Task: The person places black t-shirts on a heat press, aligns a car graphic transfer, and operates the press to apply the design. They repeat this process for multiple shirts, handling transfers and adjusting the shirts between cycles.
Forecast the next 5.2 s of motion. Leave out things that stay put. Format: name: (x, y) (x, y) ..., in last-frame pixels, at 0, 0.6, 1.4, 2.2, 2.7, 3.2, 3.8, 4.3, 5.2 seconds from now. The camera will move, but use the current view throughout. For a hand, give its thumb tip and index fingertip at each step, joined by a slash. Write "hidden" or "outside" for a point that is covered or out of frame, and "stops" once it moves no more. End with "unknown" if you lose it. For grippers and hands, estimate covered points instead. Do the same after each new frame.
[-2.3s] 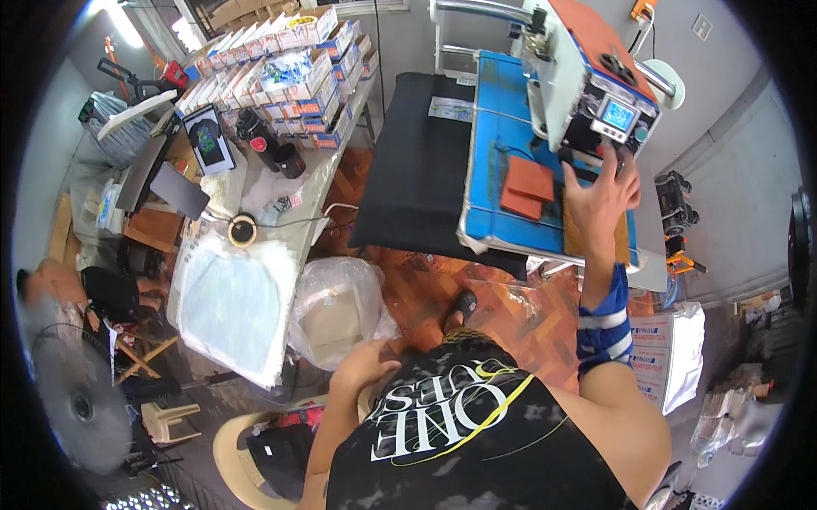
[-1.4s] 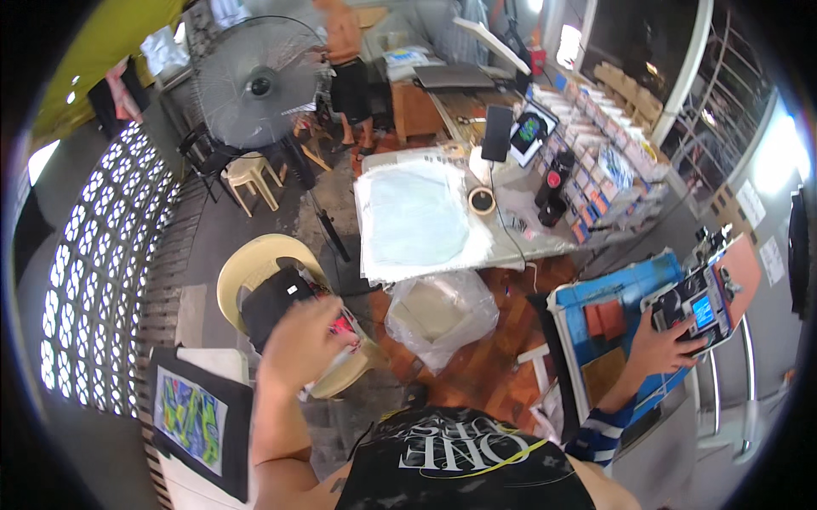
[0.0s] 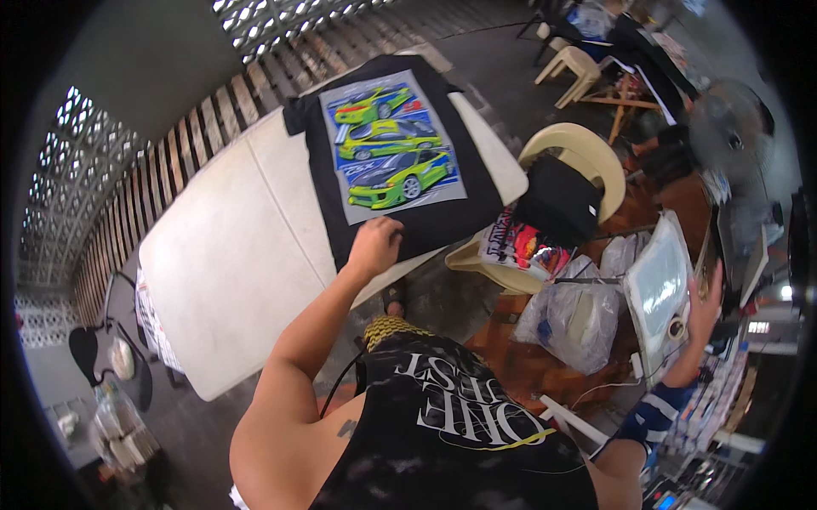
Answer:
black t-shirt with green cars print: (393, 159) (355, 158) (362, 141) (385, 131) (388, 127) (409, 170) (414, 174) (382, 179) (453, 172)
large clear transfer film: (391, 144) (382, 144) (392, 148) (435, 117) (547, 143) (574, 342) (598, 336) (591, 320) hidden
left hand: (397, 241)/(400, 232) (362, 248)/(352, 222) (369, 258)/(362, 231) (363, 274)/(357, 246) (358, 248)/(352, 225) (415, 203)/(412, 175) (411, 219)/(407, 192) (302, 155)/(281, 168) (437, 204)/(438, 184)
right hand: (688, 286)/(709, 265) (367, 229)/(361, 224) (402, 157)/(401, 150) (492, 72)/(491, 71) (620, 176)/(618, 175) (515, 406)/(514, 405) (556, 362)/(558, 359) (480, 344)/(480, 345) (480, 207)/(474, 206)

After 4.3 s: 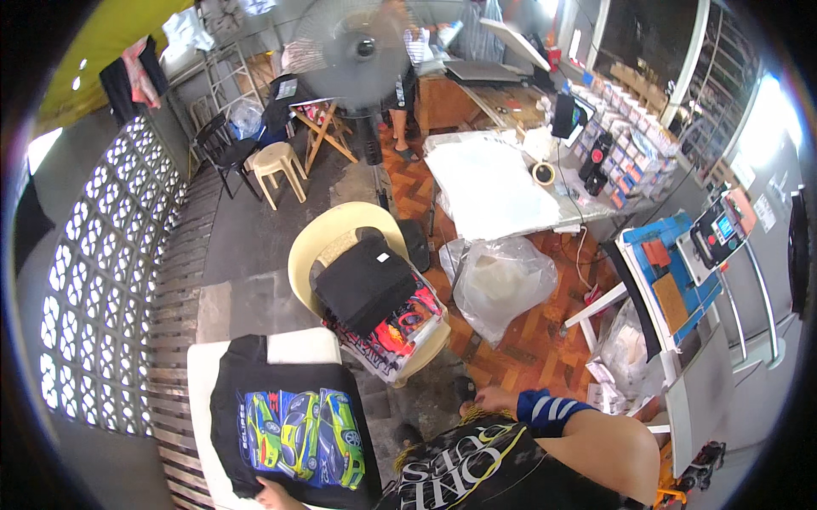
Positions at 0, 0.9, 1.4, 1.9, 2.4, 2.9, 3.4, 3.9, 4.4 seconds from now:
black t-shirt with green cars print: (294, 427) (317, 414) (316, 410) (530, 472) (614, 474) (659, 444) (666, 421) (685, 424) (675, 419)
small clear transfer film: hidden (277, 411) hidden hidden hidden hidden (661, 393) (666, 411) (688, 402)
left hand: (250, 474)/(255, 493) (321, 422)/(305, 413) (331, 436)/(313, 419) (497, 478)/(500, 458) (578, 461)/(585, 459) (640, 403)/(636, 410) (644, 427)/(639, 426) (651, 407)/(652, 406) (670, 415)/(666, 414)
right hand: (475, 406)/(478, 404) (336, 389)/(336, 389) (340, 436)/(325, 431) (576, 469)/(540, 457) (649, 469)/(639, 460) (692, 454)/(689, 431) (696, 440)/(693, 416) (732, 413)/(727, 404) (674, 426)/(689, 415)

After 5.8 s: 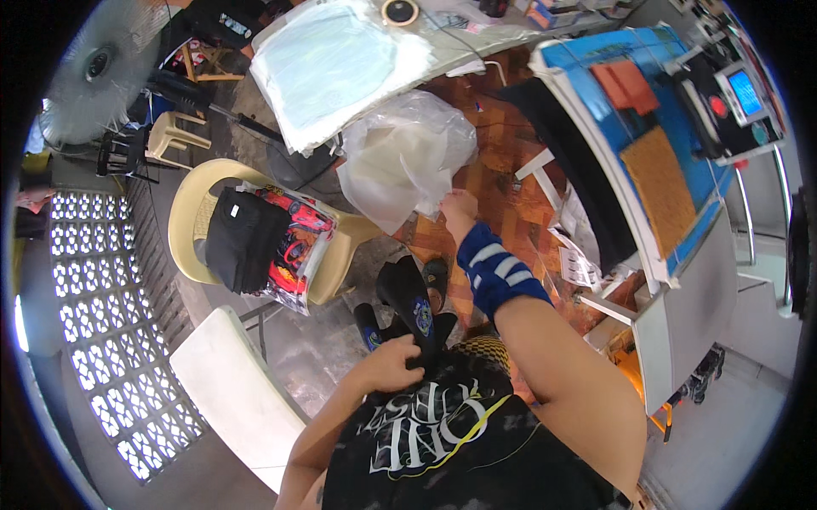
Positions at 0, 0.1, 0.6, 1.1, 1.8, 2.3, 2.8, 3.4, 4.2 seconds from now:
black t-shirt with green cars print: (408, 312) (397, 305) (499, 331) (673, 485) (685, 363) (689, 345) (708, 356) stops
small clear transfer film: (428, 185) (407, 182) hidden hidden hidden hidden hidden hidden hidden
tiny clear label film: hidden hidden hidden hidden (716, 300) (714, 296) (730, 334) (582, 350) hidden
sliding heat press head with blue plate: (664, 127) (664, 127) (664, 127) (664, 127) (664, 127) (664, 127) (664, 127) (664, 127) (743, 207)
left hand: (418, 375)/(415, 361) (420, 373)/(414, 361) (457, 334)/(469, 321) (573, 342)/(584, 342) (681, 320)/(697, 303) (671, 279)/(676, 270) (662, 321)/(665, 313) (572, 336)/(569, 334) (427, 261)/(425, 263)
right hand: (437, 198)/(441, 197) (410, 207)/(416, 208) (524, 362)/(525, 355) unknown

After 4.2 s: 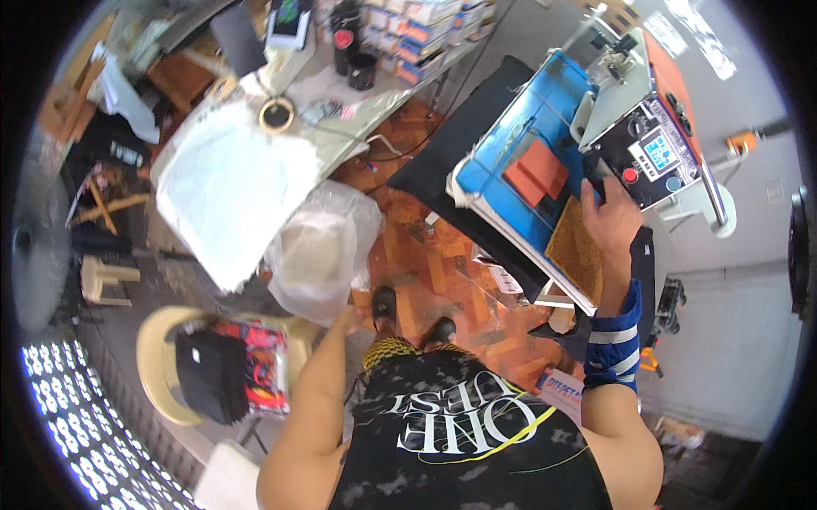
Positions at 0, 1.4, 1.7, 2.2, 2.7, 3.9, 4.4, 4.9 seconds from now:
sliding heat press head with blue plate: (587, 147) (624, 203) stops
black t-shirt with small chest transfer: (453, 159) (464, 127) (462, 125) (522, 32) (477, 118) (483, 149) (483, 145) (490, 139)
left hand: (363, 318)/(362, 320) (345, 150)/(344, 154) (344, 141)/(338, 143) outside (416, 86)/(417, 86) (500, 90)/(492, 90) (498, 87)/(496, 88) (504, 88)/(502, 85)
right hand: (588, 181)/(603, 186) (505, 226)/(513, 233) (504, 247)/(505, 249) (650, 107)/(649, 103) (539, 163)/(542, 164) (547, 114)/(551, 130) (548, 138)/(540, 142) (539, 115)/(550, 119)

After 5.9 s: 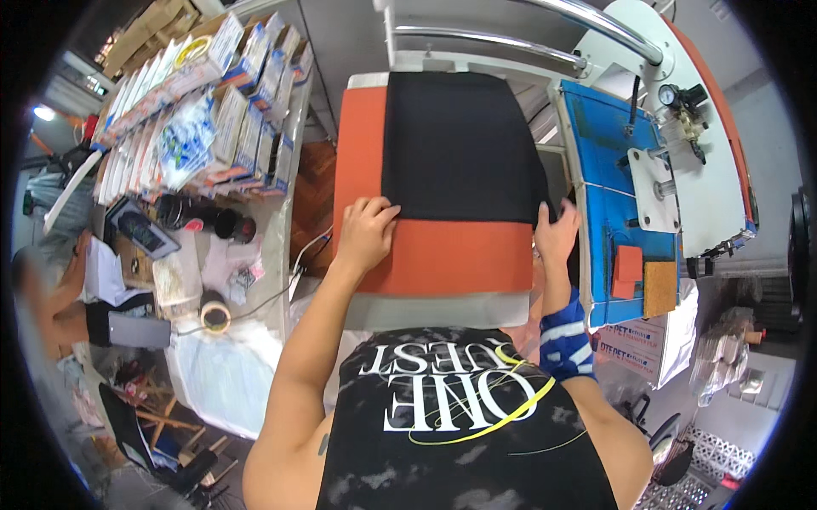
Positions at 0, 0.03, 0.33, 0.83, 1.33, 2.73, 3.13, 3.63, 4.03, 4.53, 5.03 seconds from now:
small DC logo transfer label: hidden hidden hidden hidden hidden (246, 267) (246, 272) (224, 245) (243, 279) (313, 269) (430, 252)
left hand: (389, 216)/(389, 204) (392, 218)/(393, 205) (390, 211)/(390, 201) (389, 206)/(388, 201) (383, 87)/(375, 91) (239, 274)/(239, 272) (239, 285)/(240, 287) (222, 252)/(219, 250) (231, 282)/(231, 278) (304, 258)/(307, 255) (403, 228)/(404, 209)
right hand: (538, 209)/(557, 201) (539, 197)/(563, 183) (531, 190)/(516, 199) (540, 176)/(544, 179) (503, 89)/(511, 98) (427, 282)/(425, 259) (432, 285)/(429, 265) (432, 284)/(428, 267) (432, 282)/(428, 267) (412, 274)/(416, 271) (440, 249)/(442, 250)

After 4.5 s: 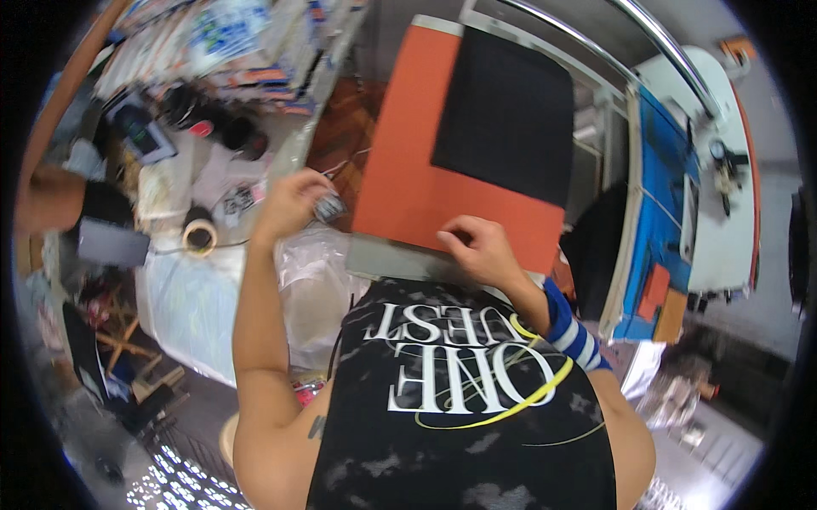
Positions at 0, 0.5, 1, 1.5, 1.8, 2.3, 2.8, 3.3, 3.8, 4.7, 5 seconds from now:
small DC logo transfer label: (328, 207) (461, 217) (464, 146) (463, 145) stops
left hand: (321, 192)/(326, 189) (443, 185)/(450, 166) (432, 181)/(440, 169) (423, 160)/(439, 148) (424, 162)/(433, 162) (395, 163)/(411, 153) (413, 162)/(430, 157) (431, 140)/(456, 139) stops
right hand: (444, 236)/(446, 233) (473, 217)/(472, 218) (478, 144)/(481, 140) (468, 155)/(471, 142) (469, 153)/(471, 142) (476, 209)/(484, 189) (468, 148)/(468, 138) (468, 151)/(469, 140) (474, 148)/(477, 139) stops

